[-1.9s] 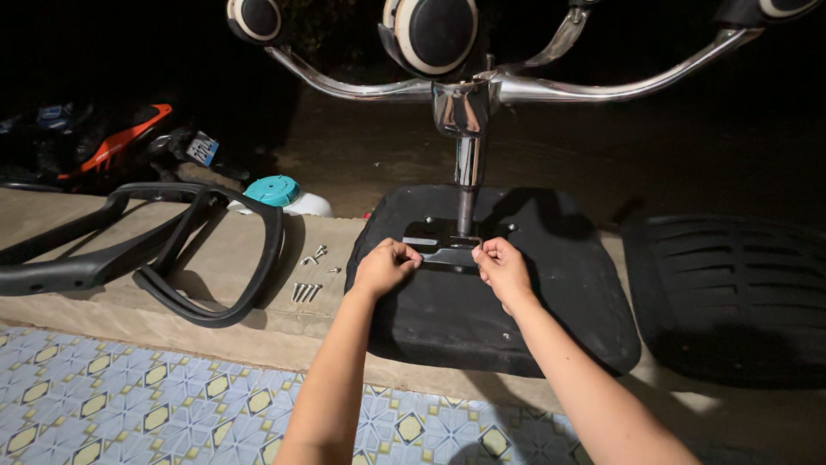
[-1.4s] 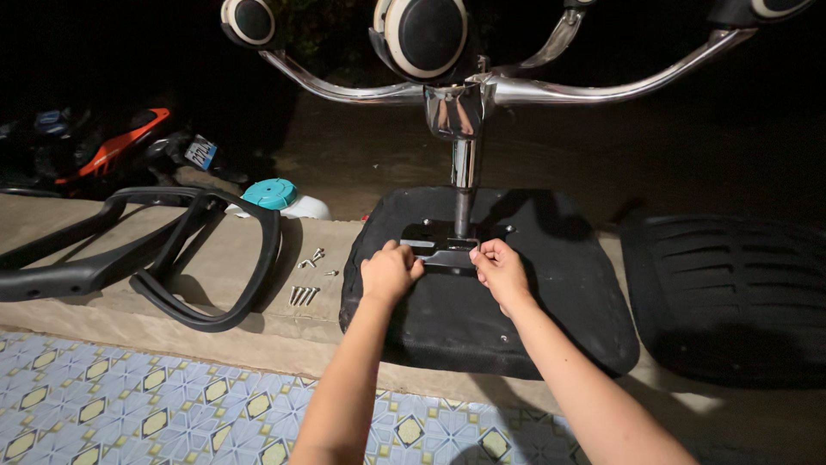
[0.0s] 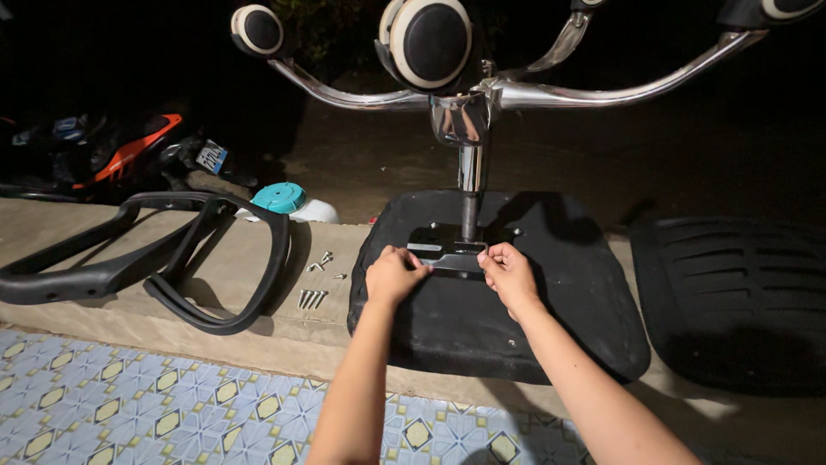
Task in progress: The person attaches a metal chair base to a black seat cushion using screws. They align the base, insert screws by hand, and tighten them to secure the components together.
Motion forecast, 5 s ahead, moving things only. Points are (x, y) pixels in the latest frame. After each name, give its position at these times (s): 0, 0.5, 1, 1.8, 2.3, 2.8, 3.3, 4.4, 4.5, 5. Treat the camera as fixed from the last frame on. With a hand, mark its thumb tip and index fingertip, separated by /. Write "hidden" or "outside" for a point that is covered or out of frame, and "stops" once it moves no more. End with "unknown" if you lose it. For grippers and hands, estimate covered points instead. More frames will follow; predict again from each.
small metal hex key: (479, 247) (480, 245) (480, 245) (481, 245) (483, 242) (484, 241) (449, 266) (475, 247) stops
left hand: (432, 271)/(415, 270) (422, 268)/(421, 263) (426, 266)/(415, 266) (432, 269)/(415, 266) (427, 266)/(420, 264) (428, 267)/(431, 262) (433, 264)/(415, 265) (428, 268)/(420, 267) (431, 267)/(417, 265) (427, 269)/(426, 265)
right hand: (479, 256)/(483, 259) (480, 255)/(482, 257) (479, 255)/(482, 258) (481, 254)/(484, 257) (482, 253)/(485, 255) (483, 252)/(485, 255) (460, 273)/(466, 272) (474, 260)/(479, 262) stops

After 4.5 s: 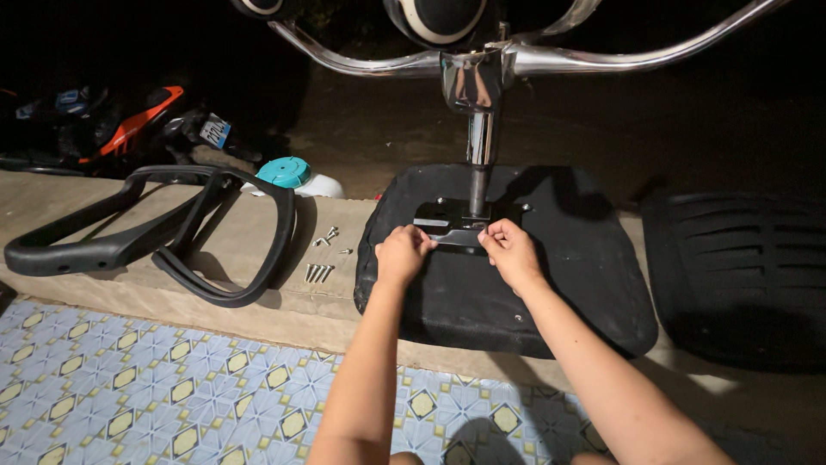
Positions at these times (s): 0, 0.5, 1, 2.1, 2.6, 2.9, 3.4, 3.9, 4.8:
small metal hex key: (480, 223) (482, 223) (482, 225) (487, 220) (486, 221) (490, 220) (480, 218) (495, 223) (514, 217)
short silver screw: (430, 244) (434, 243) (395, 222) hidden hidden hidden hidden (337, 263) (337, 263)
left hand: (436, 243)/(422, 242) (432, 245)/(431, 241) (393, 219)/(394, 215) (339, 252)/(340, 239) (342, 258)/(339, 238) (341, 257)/(339, 236) (387, 238)/(376, 220) (493, 288)/(478, 254) (493, 291)/(506, 266)
right hand: (480, 236)/(483, 239) (481, 235)/(485, 237) (482, 236)/(484, 237) (487, 232)/(491, 235) (487, 233)/(490, 236) (489, 233)/(492, 236) (480, 230)/(483, 233) (494, 225)/(493, 231) (513, 221)/(515, 227)

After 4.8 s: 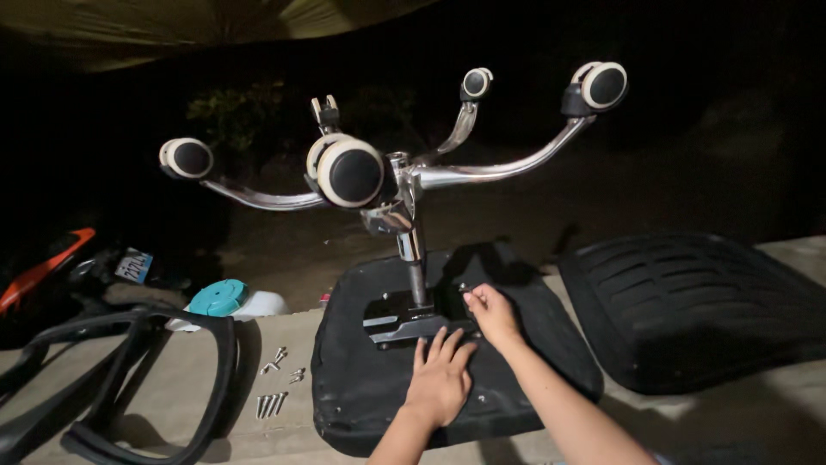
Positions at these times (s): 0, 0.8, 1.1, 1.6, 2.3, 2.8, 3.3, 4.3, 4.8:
small metal hex key: (469, 294) (470, 287) (471, 276) (475, 281) (471, 283) (474, 280) (474, 281) hidden hidden
short silver screw: (462, 287) (462, 287) (462, 287) (462, 287) (481, 286) (484, 279) (486, 277) (481, 285) (483, 283)
left hand: (465, 373)/(472, 345) (475, 313)/(463, 292) (476, 319)/(464, 297) (435, 309)/(428, 305) (422, 321)/(412, 307) (429, 316)/(416, 298) (442, 318)/(420, 296) (445, 318)/(429, 297) (444, 318)/(428, 297)
right hand: (468, 298)/(472, 303) (475, 286)/(477, 290) (473, 274)/(473, 276) (477, 283)/(475, 283) (473, 278)/(475, 282) (475, 280)/(477, 282) (483, 279)/(479, 281) (456, 289)/(451, 281) (485, 293)/(491, 292)

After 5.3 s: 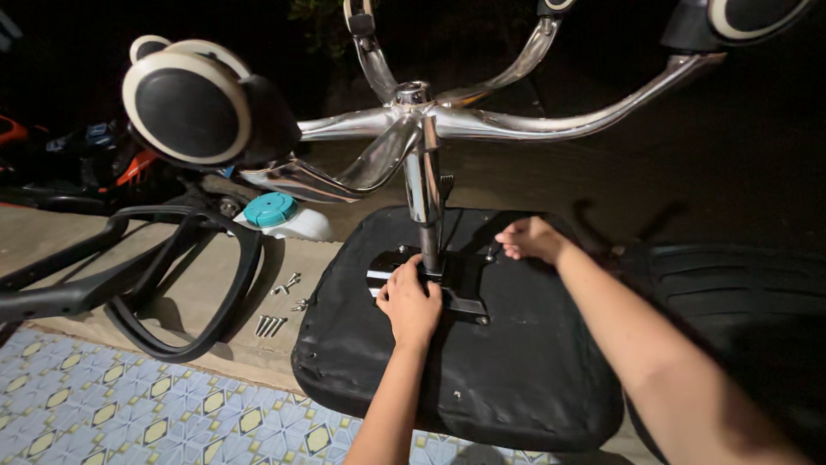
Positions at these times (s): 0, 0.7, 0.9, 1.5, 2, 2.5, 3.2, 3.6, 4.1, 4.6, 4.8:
right hand: (499, 237)/(503, 240) (481, 276)/(491, 266) (509, 262)/(505, 261) (478, 237)/(479, 229) (483, 276)/(491, 262) (507, 237)/(512, 236) (481, 271)/(483, 261) (518, 242)/(517, 237) (477, 241)/(484, 235) (499, 265)/(502, 254) (518, 248)/(519, 245)

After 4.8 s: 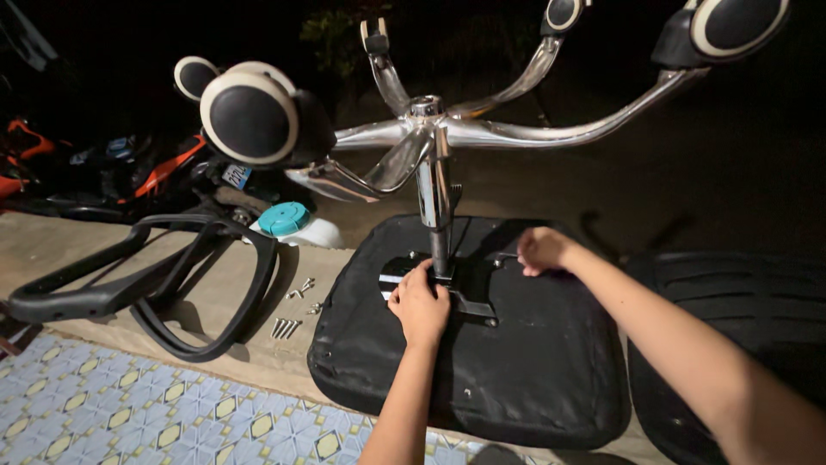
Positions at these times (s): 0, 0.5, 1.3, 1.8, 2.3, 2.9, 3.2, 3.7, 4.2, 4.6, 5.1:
left hand: (441, 288)/(431, 264) (441, 288)/(430, 263) (414, 263)/(421, 266) (459, 281)/(409, 254) (454, 278)/(416, 261) stops
right hand: (520, 257)/(521, 254) (496, 240)/(496, 242) (504, 266)/(499, 255) (504, 238)/(507, 238) (477, 244)/(474, 240) (516, 255)/(509, 250) (516, 236)/(520, 239) (472, 245)/(467, 237) (508, 250)/(508, 246) (502, 233)/(499, 236) (481, 260)/(475, 258)

